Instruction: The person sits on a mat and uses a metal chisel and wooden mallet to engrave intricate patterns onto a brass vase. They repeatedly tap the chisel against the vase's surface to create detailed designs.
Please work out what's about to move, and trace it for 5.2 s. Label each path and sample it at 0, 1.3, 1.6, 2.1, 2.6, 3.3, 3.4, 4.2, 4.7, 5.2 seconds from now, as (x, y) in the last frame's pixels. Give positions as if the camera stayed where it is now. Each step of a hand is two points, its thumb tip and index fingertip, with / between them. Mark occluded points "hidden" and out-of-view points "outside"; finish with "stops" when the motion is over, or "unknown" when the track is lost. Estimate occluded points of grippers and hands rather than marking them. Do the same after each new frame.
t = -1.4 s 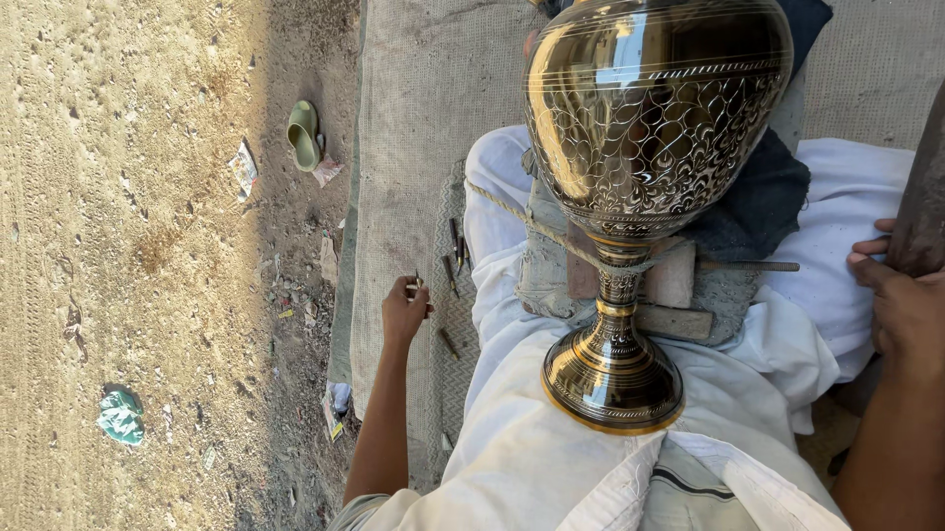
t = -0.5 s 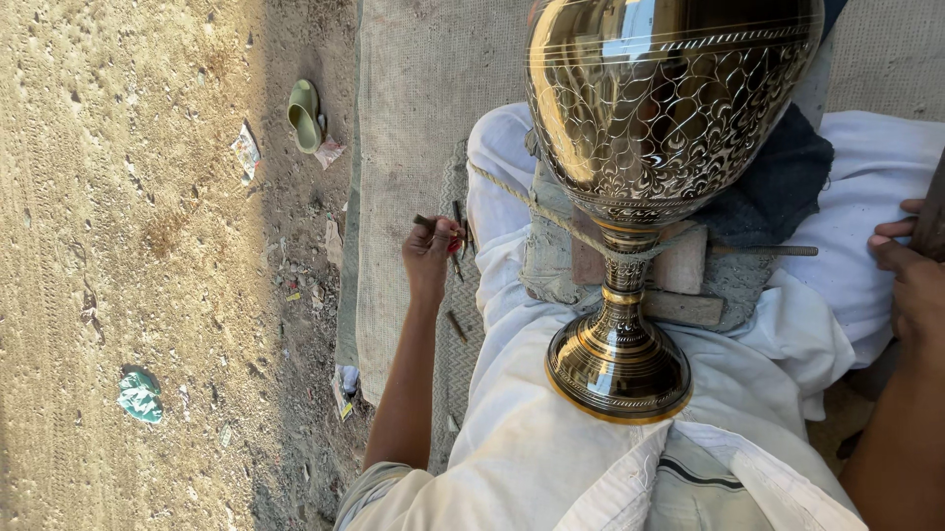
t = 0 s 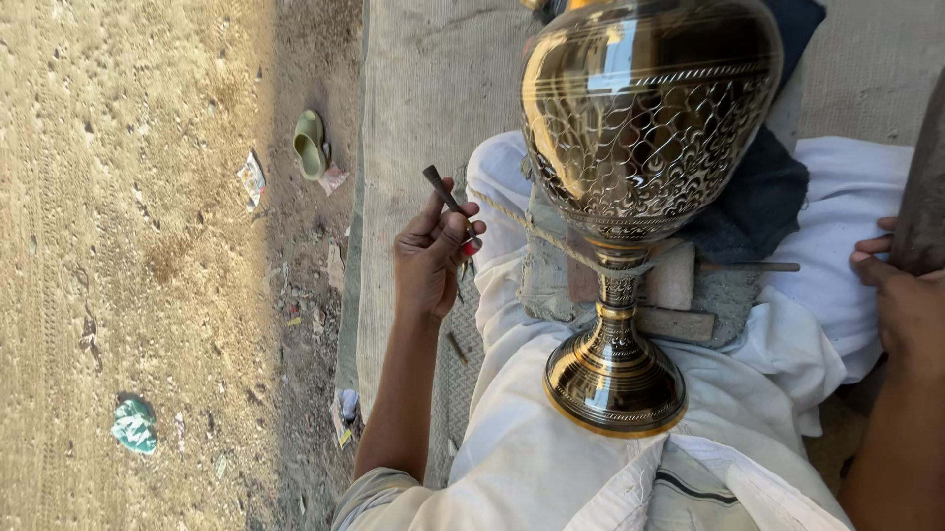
small metal chisel: (450, 205) (680, 63) (681, 83) (656, 63) (639, 75) (624, 76) (625, 82) (623, 87) (622, 67) (620, 64)
flat wooden mallet stick: (926, 199) (900, 91) outside outside outside outside outside outside outside outside
left hand: (458, 216)/(450, 182) (655, 103)/(700, 15) (661, 104)/(709, 36) (639, 96)/(670, 18) (623, 108)/(646, 22) (638, 95)/(623, 33) (636, 93)/(621, 30) (618, 96)/(613, 29) (623, 90)/(626, 24) (619, 94)/(619, 26)
right hand: (842, 240)/(875, 203) outside outside outside outside outside outside outside outside outside

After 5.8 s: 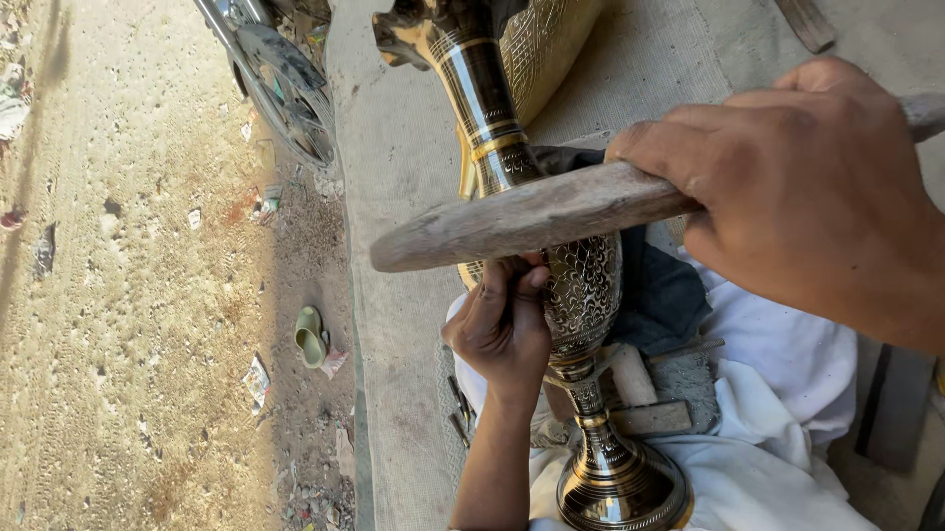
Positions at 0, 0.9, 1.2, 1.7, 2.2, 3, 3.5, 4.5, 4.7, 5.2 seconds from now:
small metal chisel: (515, 264) (510, 255) (529, 272) (545, 284) (534, 289) (528, 289) hidden hidden hidden hidden
flat wooden mallet stick: (635, 192) (690, 203) (662, 214) (689, 207) (672, 220) (583, 186) (662, 236) (674, 236) (651, 246) (660, 241)
left hand: (526, 267)/(499, 235) (543, 270)/(498, 230) (546, 282)/(523, 247) (544, 286)/(539, 262) (545, 286)/(527, 270) (546, 285)/(523, 266) (537, 288)/(525, 270) (534, 292)/(534, 276) (535, 293)/(526, 273) (528, 293)/(532, 280)
right hand: (680, 203)/(635, 143) (741, 238)/(720, 183) (719, 250)/(720, 211) (725, 237)/(695, 165) (741, 222)/(700, 186) (703, 217)/(682, 169) (724, 229)/(689, 203) (687, 215)/(656, 180) (684, 229)/(654, 194) (699, 243)/(667, 186)

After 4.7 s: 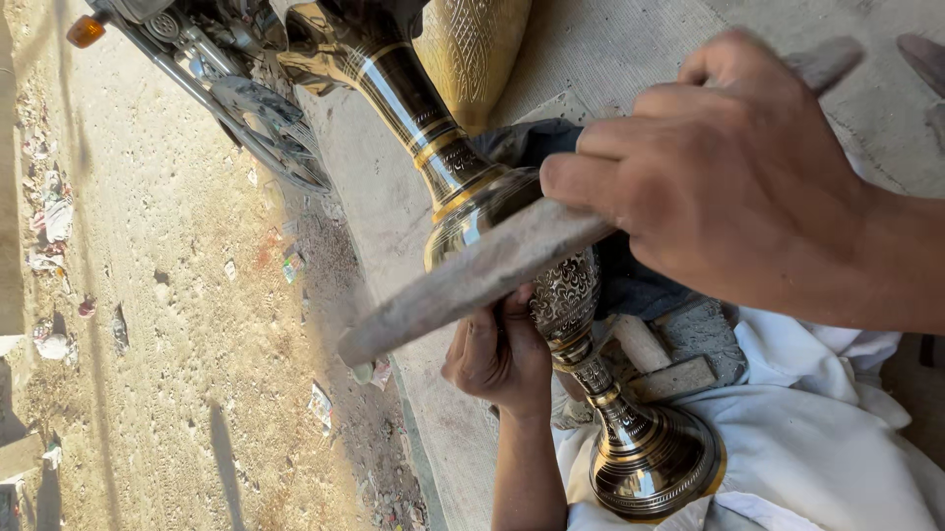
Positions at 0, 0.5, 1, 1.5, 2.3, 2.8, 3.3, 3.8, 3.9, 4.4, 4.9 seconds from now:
flat wooden mallet stick: (576, 221) (588, 212) (567, 218) (531, 220) (569, 222) (546, 208) (547, 212) (566, 227) (555, 218) (605, 236) (631, 196)
left hand: (503, 285)/(478, 271) (496, 286)/(486, 277) (501, 284)/(481, 273) (501, 288)/(486, 274) (495, 292)/(492, 272) (502, 284)/(486, 266) (502, 284)/(491, 263) (503, 285)/(491, 268) (500, 287)/(489, 264) (494, 290)/(503, 278) (500, 278)/(471, 263)
right hand: (609, 193)/(559, 168) (633, 202)/(575, 155) (639, 205)/(588, 173) (646, 207)/(596, 163) (657, 207)/(602, 169) (599, 193)/(545, 161) (617, 201)/(557, 165) (643, 226)/(607, 182) (651, 236)/(607, 181) (679, 243)/(640, 194) (689, 210)/(652, 150)

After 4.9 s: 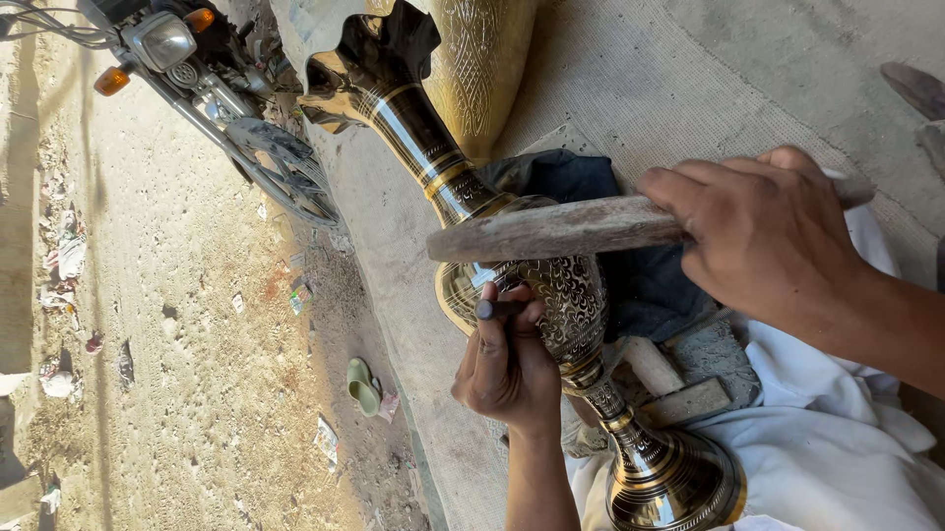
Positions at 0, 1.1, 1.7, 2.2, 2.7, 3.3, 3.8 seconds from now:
small metal chisel: (501, 308) (501, 308) (497, 309) (486, 303) (476, 297) (506, 284) (504, 280)
flat wooden mallet stick: (635, 223) (559, 230) (499, 218) (563, 271) (679, 208) (552, 63) (549, 129)
right hand: (691, 235)/(652, 180) (619, 203)/(585, 197) (638, 219)/(588, 183) (668, 257)/(629, 228) (693, 287)/(717, 228) (619, 195)/(593, 149) (672, 171)/(612, 142)

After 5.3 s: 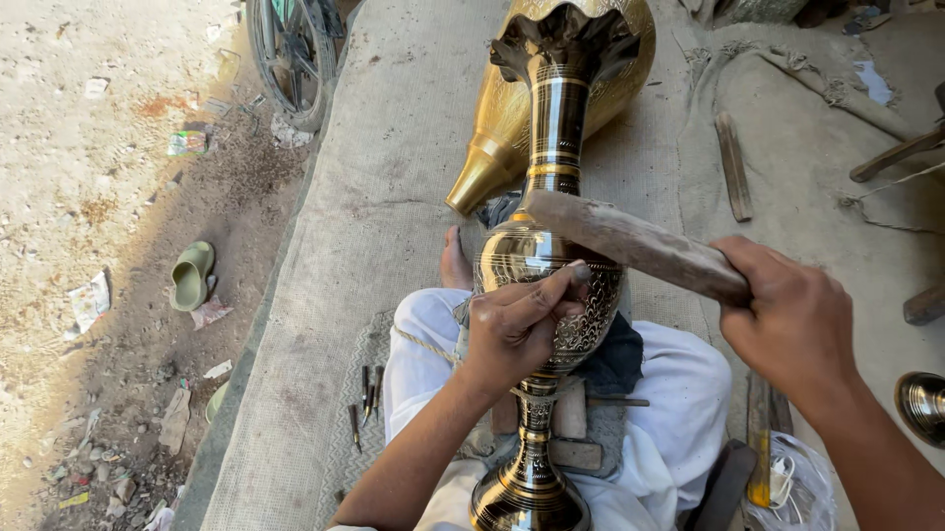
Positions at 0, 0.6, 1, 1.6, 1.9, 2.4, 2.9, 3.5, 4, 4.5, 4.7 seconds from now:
small metal chisel: (579, 279) (572, 288) (583, 277) (604, 276) (603, 274) (606, 275) (609, 272) (614, 270) (612, 273) (608, 277) (617, 271)
flat wooden mallet stick: (664, 257) (646, 256) (769, 148) (691, 234) (715, 224) (821, 176) (793, 204) (688, 262) (688, 261) (671, 263) (829, 236)
left hand: (561, 305)/(580, 269) (551, 303)/(573, 261) (554, 305)/(576, 266) (555, 303)/(603, 263) (557, 302)/(600, 263) (556, 302)/(601, 263) (559, 302)/(602, 260) (560, 301)/(610, 260) stops
right hand: (735, 298)/(715, 251) (711, 267)/(695, 246) (710, 266)/(709, 232) (721, 282)/(721, 229) (710, 279)/(715, 241) (715, 280)/(731, 247) (714, 293)/(730, 268) (718, 295)/(731, 267) (712, 292)/(731, 267) (698, 292)/(712, 266) (702, 291)/(719, 272)

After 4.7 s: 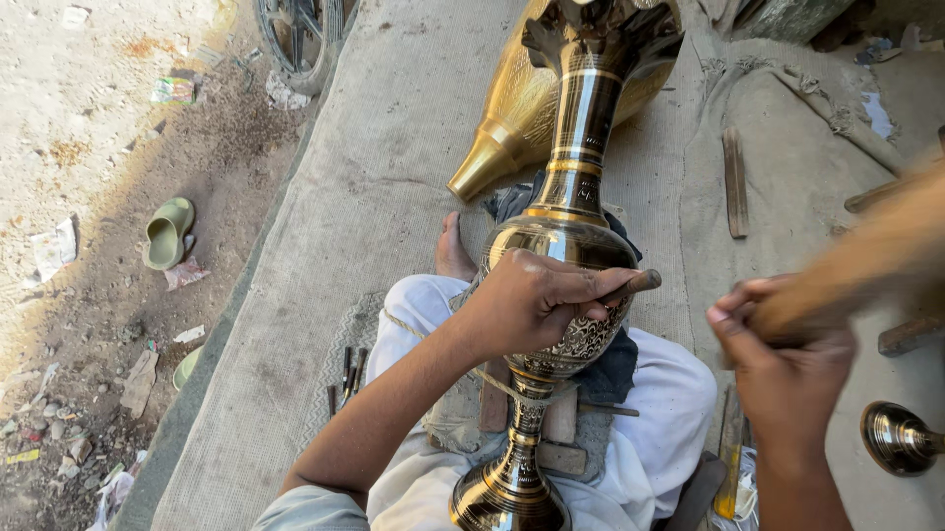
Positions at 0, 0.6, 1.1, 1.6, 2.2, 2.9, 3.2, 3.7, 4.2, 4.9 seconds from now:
small metal chisel: (635, 285) (633, 284) (560, 256) (660, 298) (668, 304) (668, 303) (662, 304) (659, 303) (668, 294) (657, 285)
flat wooden mallet stick: (856, 273) (741, 288) (722, 339) (654, 338) (688, 328) (817, 307) (684, 329) (687, 332) (671, 322) (653, 321)
left hand: (572, 307)/(633, 270) (569, 302)/(633, 270) (573, 287)/(588, 255) (604, 316)/(677, 288) (614, 315)/(687, 292) (611, 314)/(682, 294) (608, 314)/(684, 291) (613, 319)/(679, 291) (612, 310)/(680, 287) (611, 301)/(666, 274)
right hand: (714, 313)/(735, 296) (723, 339)/(746, 311) (707, 379)/(739, 366) (661, 392)/(684, 355) (721, 389)/(734, 336) (697, 356)/(716, 351) (701, 365)/(725, 339) (692, 368)/(715, 346) (687, 381)/(700, 354) (683, 377)/(693, 327)

